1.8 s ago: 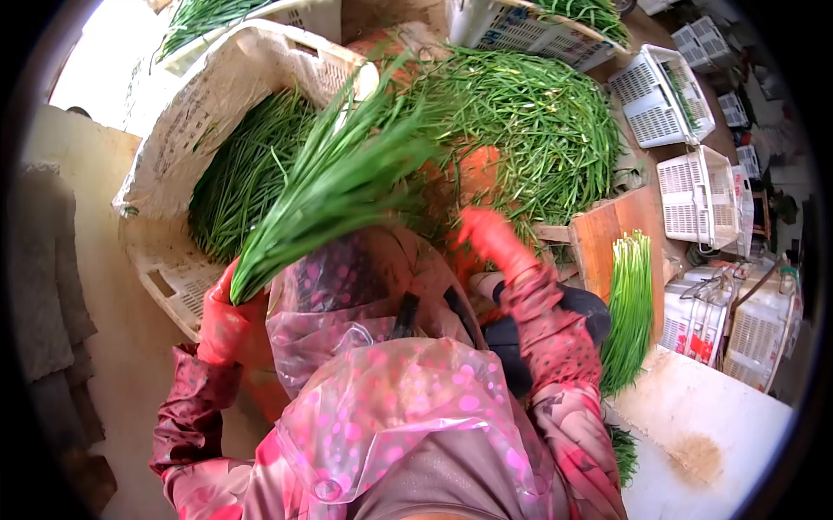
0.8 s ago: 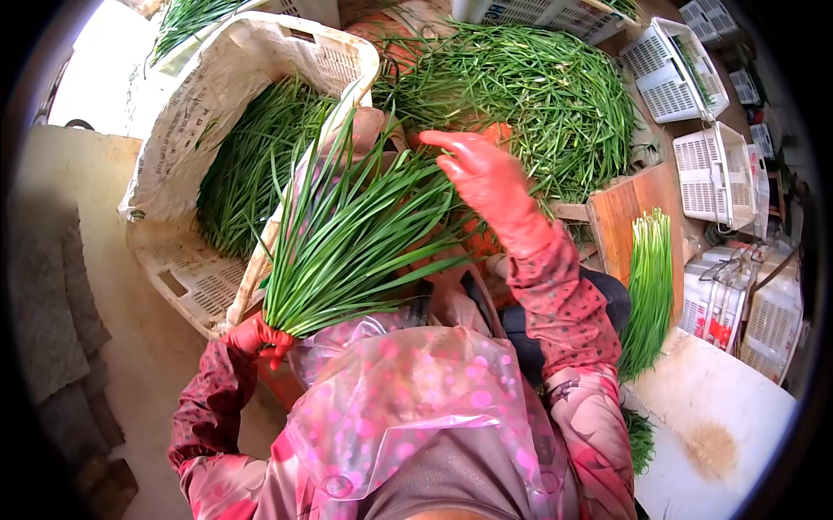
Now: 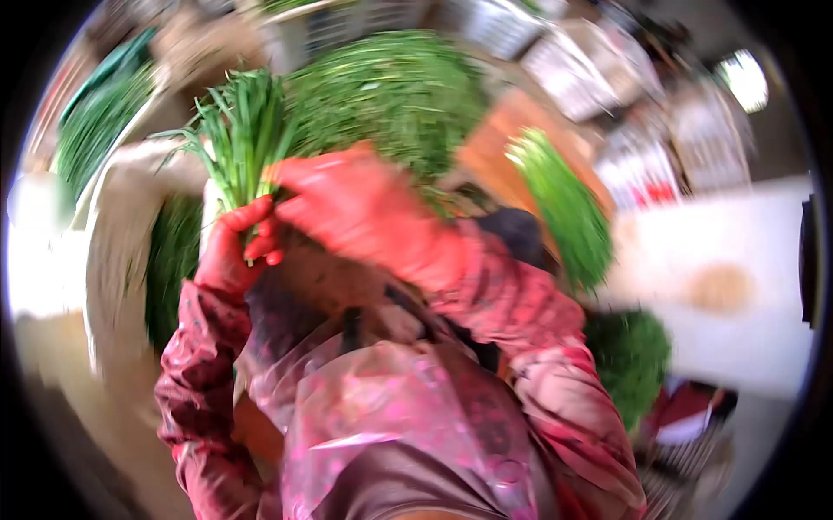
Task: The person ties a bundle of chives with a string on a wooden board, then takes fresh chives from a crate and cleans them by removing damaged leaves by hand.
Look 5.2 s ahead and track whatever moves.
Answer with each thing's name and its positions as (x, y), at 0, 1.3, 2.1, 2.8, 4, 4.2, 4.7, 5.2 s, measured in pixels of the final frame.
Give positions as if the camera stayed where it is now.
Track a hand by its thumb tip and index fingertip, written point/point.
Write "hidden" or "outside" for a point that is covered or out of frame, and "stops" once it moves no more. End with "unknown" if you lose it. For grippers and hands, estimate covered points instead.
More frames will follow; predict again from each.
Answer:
handful of green chives: (242, 149) (535, 342) (589, 174) hidden hidden hidden hidden hidden
large bundle of cleaned chives: (562, 205) (562, 205) (562, 205) (572, 184) (574, 196) stops
red tying string: hidden hidden (535, 203) (535, 203) (581, 175) (571, 172) stops
left hand: (257, 201)/(274, 196) (513, 360)/(497, 350) (544, 187)/(567, 166) (556, 179)/(588, 160) (560, 173)/(577, 146) (569, 170)/(581, 148) (566, 130)/(571, 131) (588, 147)/(586, 149)
right hand: (290, 210)/(291, 190) (516, 325)/(518, 312) (586, 177)/(600, 159) (605, 146)/(609, 141) (577, 173)/(574, 173) (587, 156)/(588, 161) (578, 159)/(579, 164) (582, 158)/(581, 163)

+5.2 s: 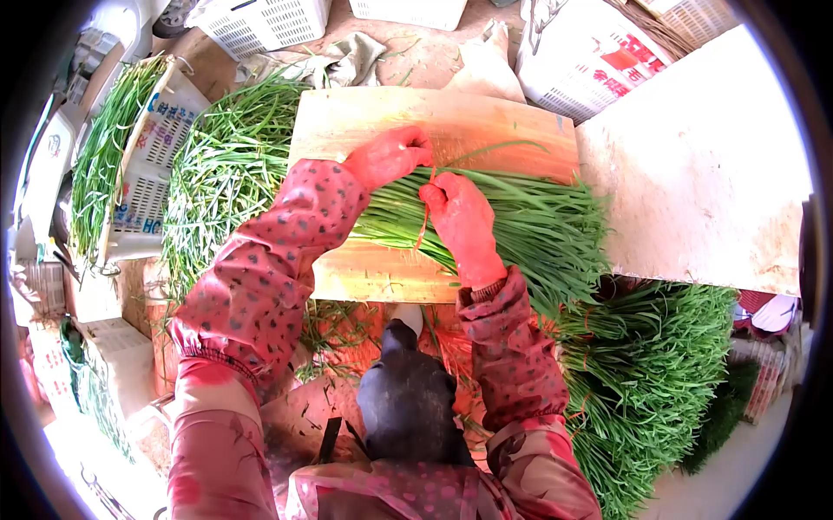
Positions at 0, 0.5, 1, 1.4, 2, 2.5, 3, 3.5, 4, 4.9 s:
large bundle of cleaned chives: (484, 218) (484, 218) (484, 218) (484, 218) (484, 218) (484, 218) (472, 223) (469, 232) (467, 230) (457, 240)
red tying string: (427, 208) (429, 211) (432, 209) (432, 210) (433, 209) (430, 214) (421, 237) (423, 222) (427, 240) (431, 253)
left hand: (427, 157)/(430, 158) (423, 173)/(431, 167) (426, 173)/(432, 166) (425, 170)/(431, 164) (424, 173)/(435, 168) (425, 174)/(427, 170) (424, 189)/(414, 186) (413, 229)/(419, 154) (408, 256)/(409, 197) (432, 218)/(438, 167)
right hand: (427, 187)/(436, 192) (425, 186)/(433, 188) (425, 189)/(429, 189) (423, 188)/(430, 188) (425, 186)/(433, 188) (423, 185)/(430, 189) (419, 188)/(424, 168) (423, 195)/(419, 196) (418, 302)/(413, 300) (466, 292)/(455, 284)

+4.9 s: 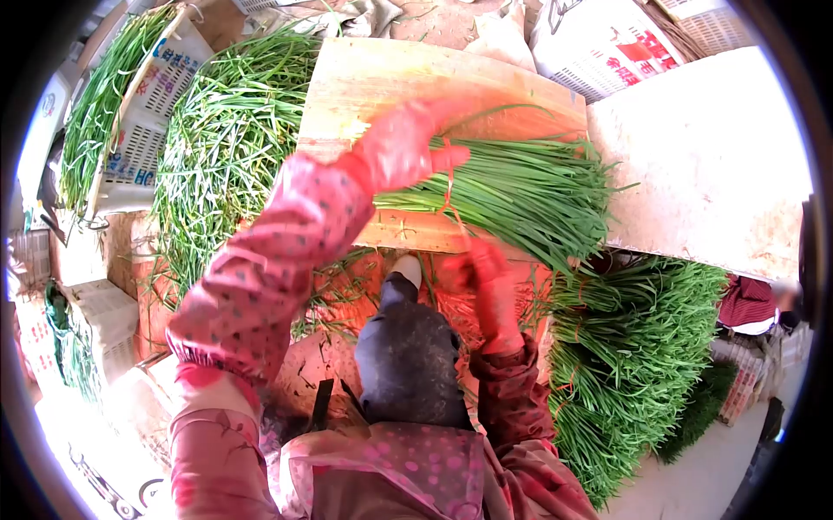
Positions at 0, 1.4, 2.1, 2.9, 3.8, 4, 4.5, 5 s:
large bundle of cleaned chives: (484, 185) (542, 156) (536, 121) (467, 149) (474, 156) (467, 165) (424, 166) (424, 166)
red tying string: (449, 201) (409, 183) (435, 182) (435, 185) (449, 161) (431, 155) (424, 139) (427, 142)
left hand: (463, 160)/(472, 114) (446, 229)/(451, 120) (439, 229)/(448, 143) (419, 175)/(407, 161) (424, 213)/(438, 136) (387, 176)/(404, 125) (422, 216)/(408, 180) (423, 219)/(422, 187)
right hand: (486, 239)/(474, 232) (442, 201)/(449, 168) (426, 219)/(425, 190) (443, 209)/(450, 194) (471, 155)/(476, 160) (444, 116)/(449, 119) (429, 101)/(436, 102) (431, 105)/(433, 107)

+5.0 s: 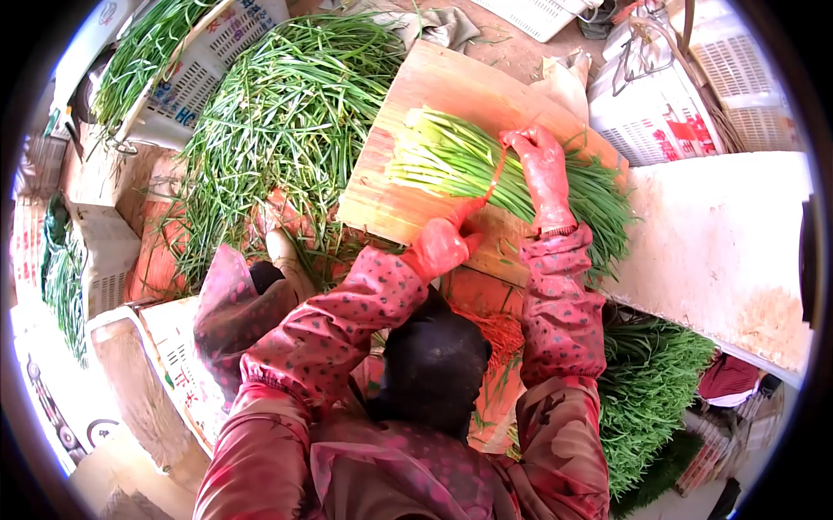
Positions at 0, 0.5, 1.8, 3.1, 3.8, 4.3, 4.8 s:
large bundle of cleaned chives: (510, 179) (510, 179) (510, 179) (524, 242) (533, 241) (526, 234) (521, 232)
red tying string: (498, 169) (493, 197) (492, 200) (485, 240) (498, 243) (505, 230) (515, 242)
left hand: (477, 237)/(482, 208) (415, 200)/(386, 188) (450, 187)/(456, 129) (473, 205)/(486, 204) (487, 223)/(498, 216) (505, 232)/(513, 215) (495, 242)/(494, 236)
right hand: (511, 137)/(510, 139) (507, 168)/(509, 173) (502, 194)/(507, 195) (478, 279)/(477, 280) (499, 275)/(497, 273) (527, 215)/(524, 221) (530, 234)/(529, 244)

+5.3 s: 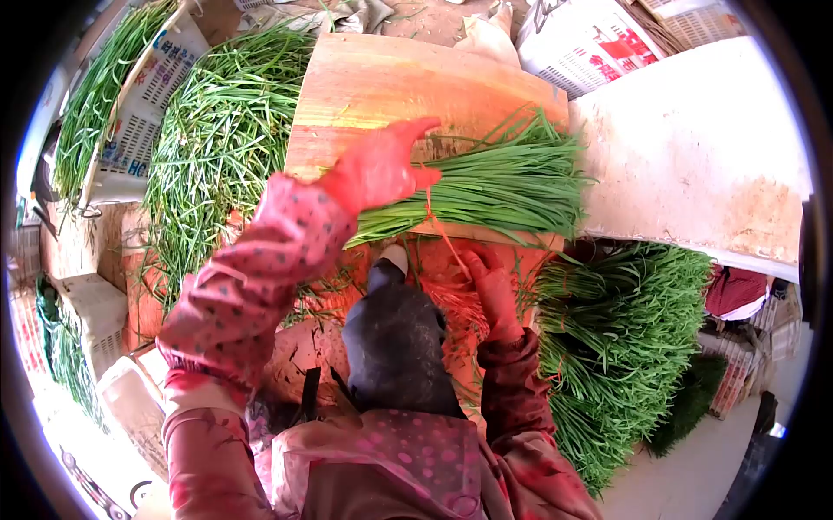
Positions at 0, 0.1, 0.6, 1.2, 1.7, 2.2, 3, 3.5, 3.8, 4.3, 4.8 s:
large bundle of cleaned chives: (469, 188) (471, 189) (500, 137) (540, 175) (584, 340) (573, 451) outside (511, 516) (512, 511) (512, 511) hidden
red tying string: (429, 208) (429, 203) (440, 204) (489, 321) hidden hidden hidden hidden hidden hidden hidden
left hand: (439, 175)/(438, 126) (449, 171)/(439, 125) (447, 173)/(442, 106) (549, 199)/(536, 131) (527, 382)/(542, 357) (585, 476)/(614, 447) (573, 400)/(573, 382) (555, 397)/(555, 376) (549, 395)/(549, 372) (529, 368)/(546, 346) (470, 353)/(491, 333)
right hand: (465, 253)/(461, 245) (461, 232)/(445, 227) (493, 175)/(477, 138) (628, 254)/(611, 164) (551, 432)/(592, 384) (553, 473)/(561, 462) outside outside outside (485, 413)/(479, 410) (493, 304)/(490, 305)

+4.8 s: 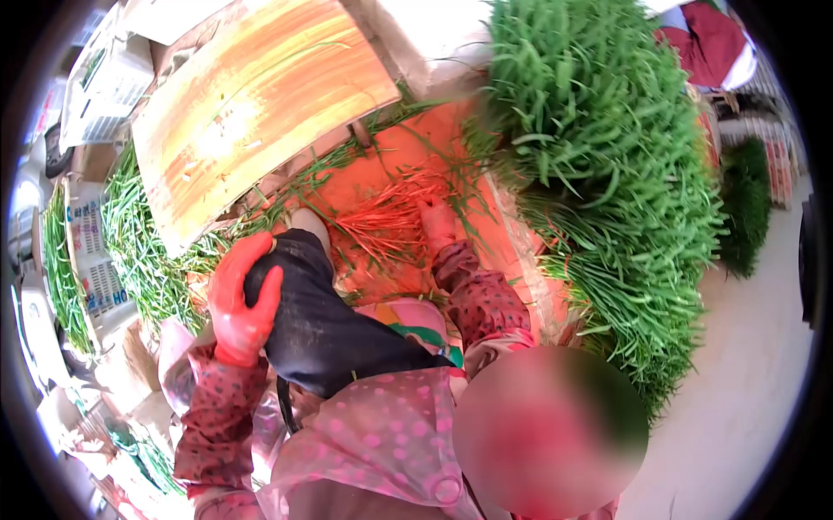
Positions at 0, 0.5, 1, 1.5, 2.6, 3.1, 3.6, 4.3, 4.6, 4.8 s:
red tying string: hidden (422, 204) (460, 229) (235, 103) hidden hidden hidden hidden hidden hidden
left hand: (273, 273)/(263, 241) (241, 299)/(227, 262) (222, 311)/(202, 288) (215, 296)/(188, 273) (265, 510)/(261, 510) (327, 474)/(324, 484) (333, 458)/(321, 472) (333, 458)/(323, 468) (328, 467)/(325, 467) (317, 471)/(321, 469)
right hand: (416, 200)/(418, 202) (404, 214)/(410, 214) (479, 224)/(478, 211) (234, 112)/(227, 102) (189, 238)/(185, 228) (262, 350)/(255, 344) (254, 342)/(249, 335) (228, 400)/(226, 391) (192, 441)/(191, 436) (271, 490)/(276, 475)

